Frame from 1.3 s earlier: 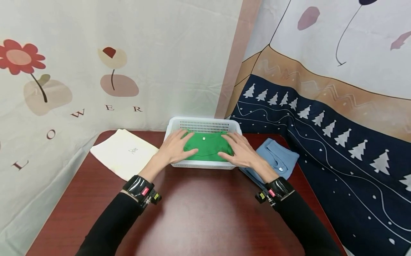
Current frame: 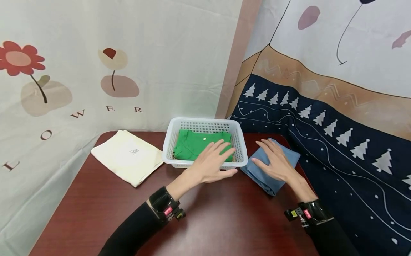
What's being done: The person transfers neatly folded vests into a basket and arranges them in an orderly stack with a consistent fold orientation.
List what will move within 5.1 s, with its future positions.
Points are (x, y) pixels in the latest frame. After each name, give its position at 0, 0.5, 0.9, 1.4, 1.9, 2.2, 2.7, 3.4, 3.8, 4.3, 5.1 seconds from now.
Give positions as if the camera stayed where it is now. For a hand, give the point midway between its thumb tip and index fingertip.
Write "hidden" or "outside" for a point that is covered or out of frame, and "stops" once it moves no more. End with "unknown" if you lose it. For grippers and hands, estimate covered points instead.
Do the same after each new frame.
folded blue vest: (268, 168) (268, 168) (268, 168) (268, 168) (268, 168) (273, 165) (277, 170) (278, 180) (278, 183) (280, 188) (269, 193)
left hand: (238, 160) (261, 176) (270, 186) (268, 179) (263, 175) (260, 172) (257, 174) (253, 186) (250, 187) (245, 190) (232, 189)
right hand: (257, 152) (273, 150) (281, 150) (285, 150) (287, 152) (288, 152) (289, 154) (288, 159) (286, 161) (283, 167) (281, 180)

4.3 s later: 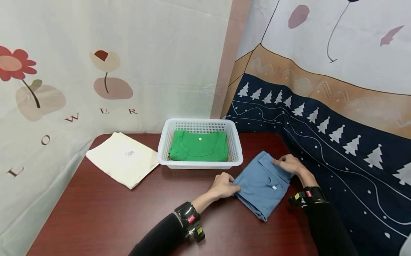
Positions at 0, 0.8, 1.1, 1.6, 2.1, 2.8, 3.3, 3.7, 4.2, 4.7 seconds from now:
folded blue vest: (263, 185) (254, 191) (247, 195) (233, 198) (216, 201) (208, 201) (208, 202) (208, 202) (206, 203) (204, 200)
left hand: (240, 189) (228, 188) (220, 187) (205, 185) (188, 182) (179, 182) (178, 196) (177, 199) (175, 199) (170, 197)
right hand: (278, 165) (276, 178) (273, 183) (263, 193) (249, 201) (240, 202) (240, 202) (240, 203) (240, 203) (242, 199)

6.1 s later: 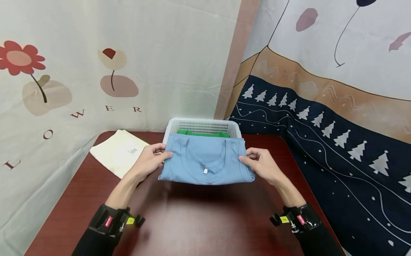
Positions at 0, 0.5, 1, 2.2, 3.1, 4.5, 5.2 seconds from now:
folded blue vest: (206, 160) (204, 149) (204, 141) (202, 140) (202, 145) stops
left hand: (172, 154) (172, 142) (174, 134) (176, 134) (179, 135) (186, 141) (183, 133)
right hand: (241, 159) (237, 147) (236, 140) (233, 137) (228, 139) (225, 143) (222, 138)

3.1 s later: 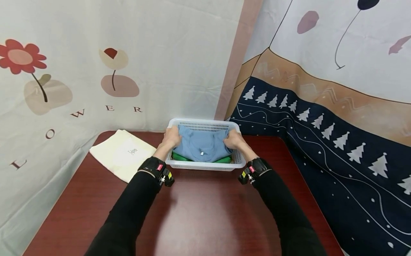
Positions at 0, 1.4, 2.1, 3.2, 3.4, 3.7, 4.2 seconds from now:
left hand: (179, 136) (187, 142) (184, 133) (178, 137) (167, 138) (150, 138) (126, 137)
right hand: (229, 140) (226, 143) (222, 139) (210, 140) (203, 144) (190, 152) (164, 170)

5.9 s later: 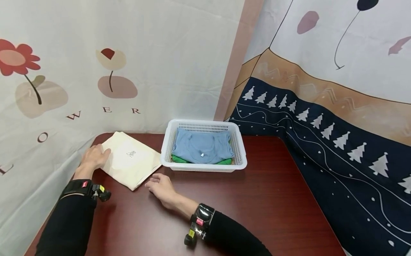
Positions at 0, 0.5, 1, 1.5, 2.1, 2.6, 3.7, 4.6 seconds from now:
folded cream vest: (127, 159) (128, 160) (129, 162) (129, 161) (128, 167) (127, 177) (132, 200) (148, 186)
left hand: (101, 147) (99, 151) (100, 156) (98, 157) (95, 164) (94, 173) (96, 196) (100, 185)
right hand: (147, 181) (146, 176) (144, 175) (144, 175) (148, 182) (152, 194) (170, 210) (191, 197)

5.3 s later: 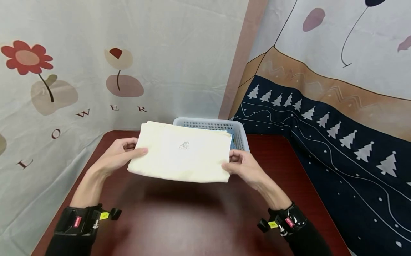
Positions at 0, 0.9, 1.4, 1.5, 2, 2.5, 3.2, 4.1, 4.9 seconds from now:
folded cream vest: (182, 151) (205, 131) (208, 131) (208, 131) (207, 138) (207, 142) stops
left hand: (146, 152) (174, 129) (180, 127) (180, 127) (180, 132) (181, 136) (182, 140) (183, 141) (179, 129)
right hand: (223, 163) (243, 135) (240, 132) (240, 132) (236, 137) (235, 142) (239, 145) (236, 146) (237, 134)

